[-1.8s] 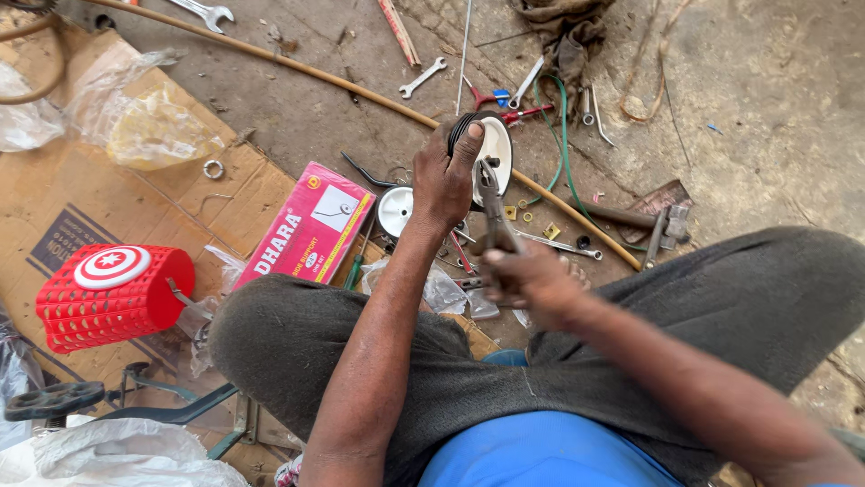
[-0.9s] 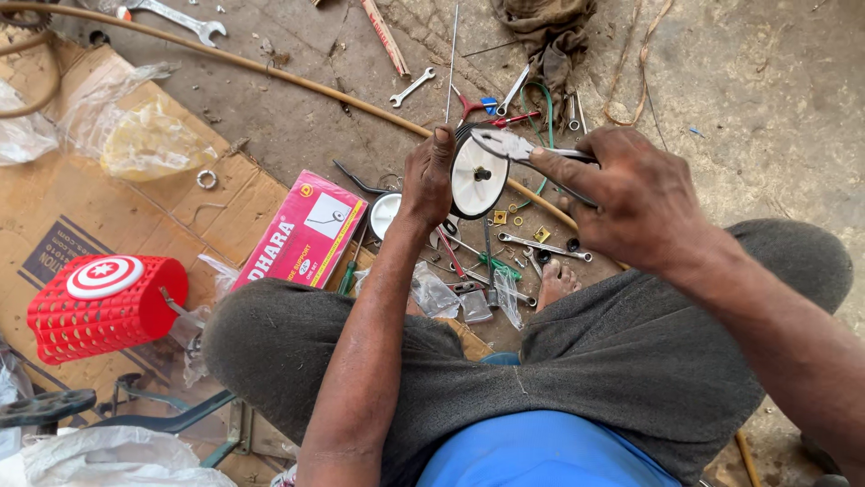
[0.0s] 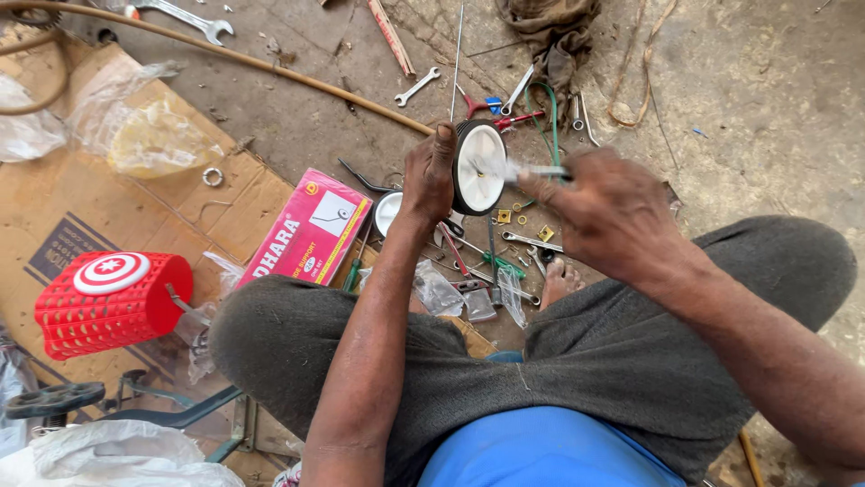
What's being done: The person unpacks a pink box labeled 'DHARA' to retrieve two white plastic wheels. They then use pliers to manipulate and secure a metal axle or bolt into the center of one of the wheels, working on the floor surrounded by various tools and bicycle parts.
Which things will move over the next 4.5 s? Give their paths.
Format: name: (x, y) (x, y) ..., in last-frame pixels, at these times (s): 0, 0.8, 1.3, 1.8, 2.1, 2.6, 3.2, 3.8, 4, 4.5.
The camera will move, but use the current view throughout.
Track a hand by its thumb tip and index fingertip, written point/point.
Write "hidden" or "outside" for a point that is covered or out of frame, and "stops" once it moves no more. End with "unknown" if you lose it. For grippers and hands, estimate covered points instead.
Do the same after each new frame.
white training wheel with black tire and bracket: (478, 168) (451, 177) (450, 183) (484, 185) (487, 186) (491, 187) (477, 184) (483, 185) (483, 186) (497, 191)
metal pliers: (527, 172) (533, 215) (500, 230) (538, 227) (541, 226) (552, 215) (538, 224) (539, 224) stops
left hand: (445, 124)/(447, 156) (453, 177)/(441, 149) (447, 186)/(441, 154) (481, 186)/(478, 158) (484, 188)/(481, 159) (488, 189)/(481, 159) (473, 185)/(470, 158) (480, 186)/(475, 158) (482, 189)/(477, 160) (495, 196)/(489, 165)
right hand: (554, 204)/(524, 183) (544, 235)/(525, 225) (525, 247)/(502, 246) (561, 247)/(536, 242) (564, 242)/(541, 243) (561, 258)/(556, 252) (553, 246)/(541, 250) (557, 243)/(549, 257) (559, 243)/(552, 256) (560, 261)/(549, 260)

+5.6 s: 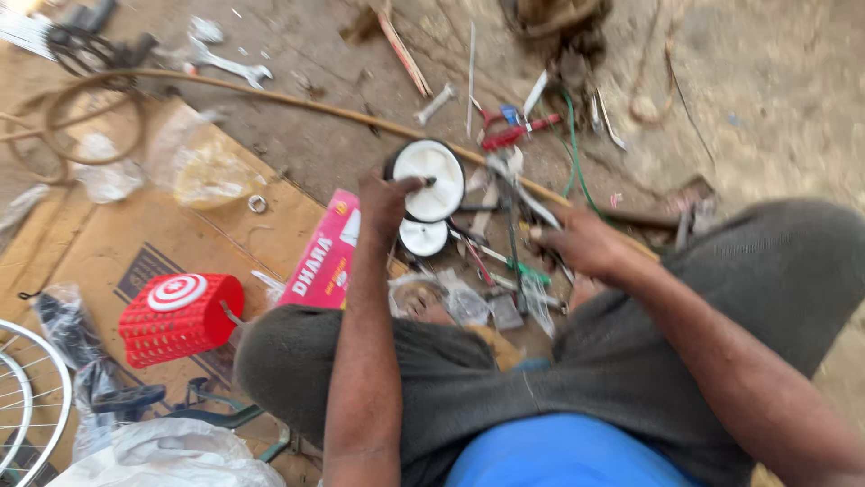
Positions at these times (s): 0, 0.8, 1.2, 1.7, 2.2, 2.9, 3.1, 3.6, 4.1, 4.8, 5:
white training wheel with black tire and bracket: (428, 180) (452, 180) (438, 177) (439, 183) (397, 186) (435, 178) (437, 180) (444, 182) (454, 187) (399, 177) (404, 189)
metal pliers: (527, 199) (528, 195) (508, 178) (504, 174) (578, 115) (491, 185) (496, 183) (501, 180) (512, 187) (501, 252) (489, 261)
left hand: (423, 183)/(421, 175) (446, 181)/(439, 192) (434, 177)/(436, 175) (434, 184)/(438, 178) (380, 195)/(392, 168) (432, 179)/(435, 176) (436, 180)/(437, 177) (443, 181)/(444, 180) (455, 185)/(456, 182) (386, 185)/(397, 159) (390, 197)/(403, 170)
right hand: (535, 238)/(539, 244) (541, 223)/(541, 205) (557, 184)/(507, 153) (551, 192)/(509, 161) (575, 164)/(576, 116) (555, 189)/(504, 167) (554, 190)/(509, 165) (544, 186)/(511, 159) (564, 184)/(547, 170) (518, 293)/(487, 281) (519, 299)/(480, 287)

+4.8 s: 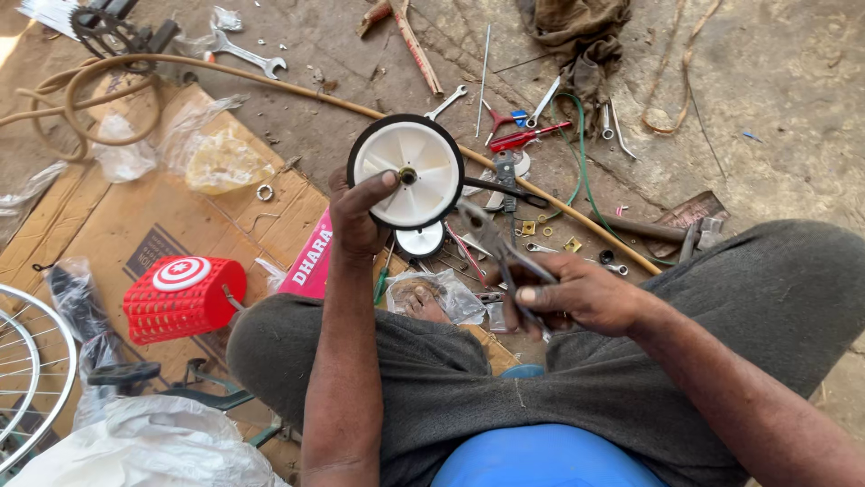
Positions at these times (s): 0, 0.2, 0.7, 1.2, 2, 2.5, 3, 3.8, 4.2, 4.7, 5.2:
white training wheel with black tire and bracket: (407, 173) (411, 185) (444, 203) (446, 187) (456, 209) (461, 215) (468, 217) (451, 195) (451, 192) (459, 193) (461, 189)
metal pliers: (507, 254) (492, 265) (496, 247) (428, 296) (505, 259) (510, 261) (514, 268) (509, 286) (525, 217) (515, 185) (508, 183)
left hand: (392, 180)/(406, 155) (396, 193)/(411, 166) (422, 209)/(441, 184) (431, 194)/(443, 174) (441, 214)/(453, 190) (445, 221)/(457, 198) (455, 222)/(464, 200) (441, 198)/(447, 184) (450, 188)/(452, 190) stops
right hand: (521, 297)/(491, 283) (521, 303)/(483, 288) (536, 271)/(509, 275) (454, 322)/(431, 343) (541, 284)/(520, 291) (554, 285)/(533, 287) (554, 277)/(526, 286) (520, 311)/(503, 305) (584, 228)/(540, 203) (568, 193)/(536, 155) (553, 187)/(532, 151)

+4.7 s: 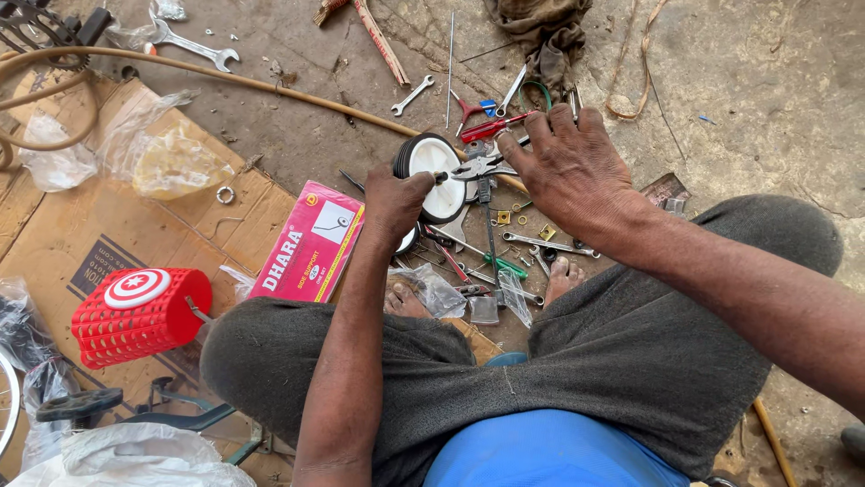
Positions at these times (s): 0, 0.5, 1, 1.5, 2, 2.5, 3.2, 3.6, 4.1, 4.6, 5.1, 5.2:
white training wheel with black tire and bracket: (432, 179) (434, 175) (438, 180) (434, 177) (406, 177) (448, 185) (448, 172) (444, 172) (444, 173) (446, 176) (466, 188) (472, 189)
metal pliers: (492, 165) (485, 164) (490, 175) (495, 229) (530, 164) (507, 164) stops
black plastic hub cap: (547, 253) (547, 253) (547, 253) (547, 253) (547, 253) (547, 253) (489, 170) (450, 174) (452, 176) (452, 178) (473, 189) (480, 192)
left hand: (427, 178)/(428, 182) (427, 174)/(427, 182) (436, 177)/(434, 178) (425, 168)/(428, 166) (389, 170)/(398, 159) (435, 149)/(447, 156) (413, 127)/(443, 164) (410, 129)/(441, 166) (411, 130)/(434, 173) (415, 131)/(434, 171) (440, 150)/(454, 181) (448, 156)/(459, 193)
right hand: (541, 173)/(508, 137) (526, 169)/(504, 133) (536, 166)/(543, 160) (505, 248)/(506, 265) (515, 184)/(516, 199) (546, 216)/(550, 214) (480, 179)/(493, 155) (450, 191)/(449, 166) (456, 193)/(456, 155) (455, 190)/(451, 167) (479, 197)/(471, 159) (501, 141)/(495, 124)

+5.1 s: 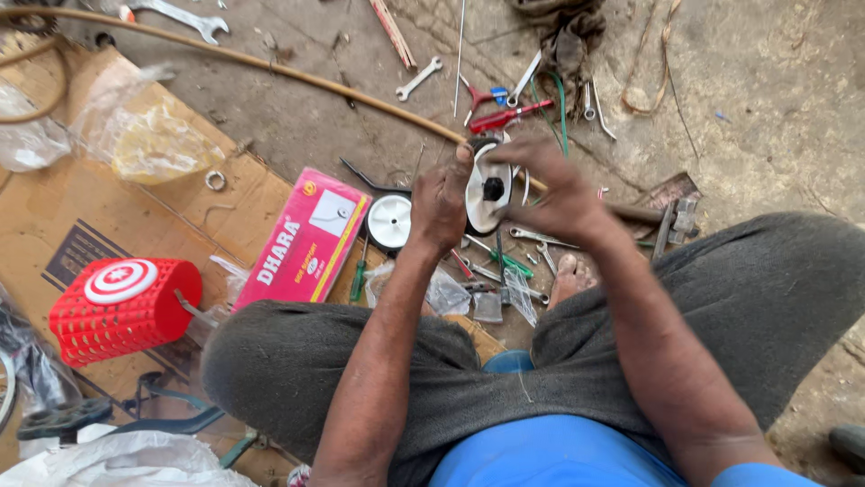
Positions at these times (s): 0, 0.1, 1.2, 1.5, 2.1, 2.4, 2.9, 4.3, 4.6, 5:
white training wheel with black tire and bracket: (487, 187) (492, 188) (492, 191) (486, 190) (487, 196) (476, 193) (407, 143) (505, 87) stops
black plastic hub cap: (493, 188) (499, 191) (499, 193) (493, 189) (496, 197) (458, 171) (406, 136) (503, 83) stops
left hand: (464, 148)/(472, 178) (472, 154)/(475, 190) (480, 175)/(485, 173) (460, 170)/(463, 193) (470, 185)/(478, 194) (478, 182)/(485, 187) (334, 128)/(375, 111) (412, 73)/(408, 74) (395, 97)/(387, 102) (401, 97)/(391, 99)
right hand: (502, 198)/(496, 157) (531, 140)/(523, 120) (597, 84)/(575, 63) outside (696, 49)/(684, 32) (478, 100)/(480, 62) (462, 193)/(450, 214) (461, 196)/(462, 196) (408, 208)/(428, 211) (446, 204)/(452, 199)

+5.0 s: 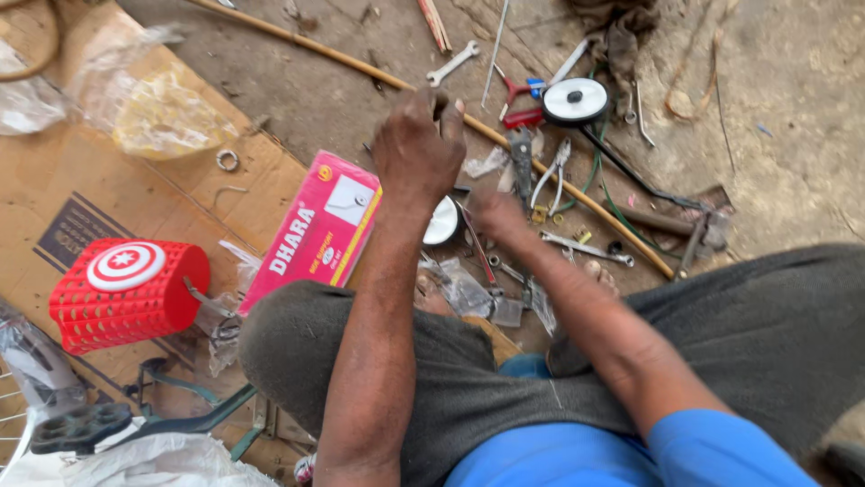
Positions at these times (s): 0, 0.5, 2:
bent black metal bracket: (396, 181) (396, 181) (363, 102)
left hand: (456, 101)/(443, 102) (485, 93)/(471, 106) (366, 74)/(376, 87)
right hand: (470, 205)/(474, 200) (553, 216)/(563, 208) (458, 153)/(454, 134)

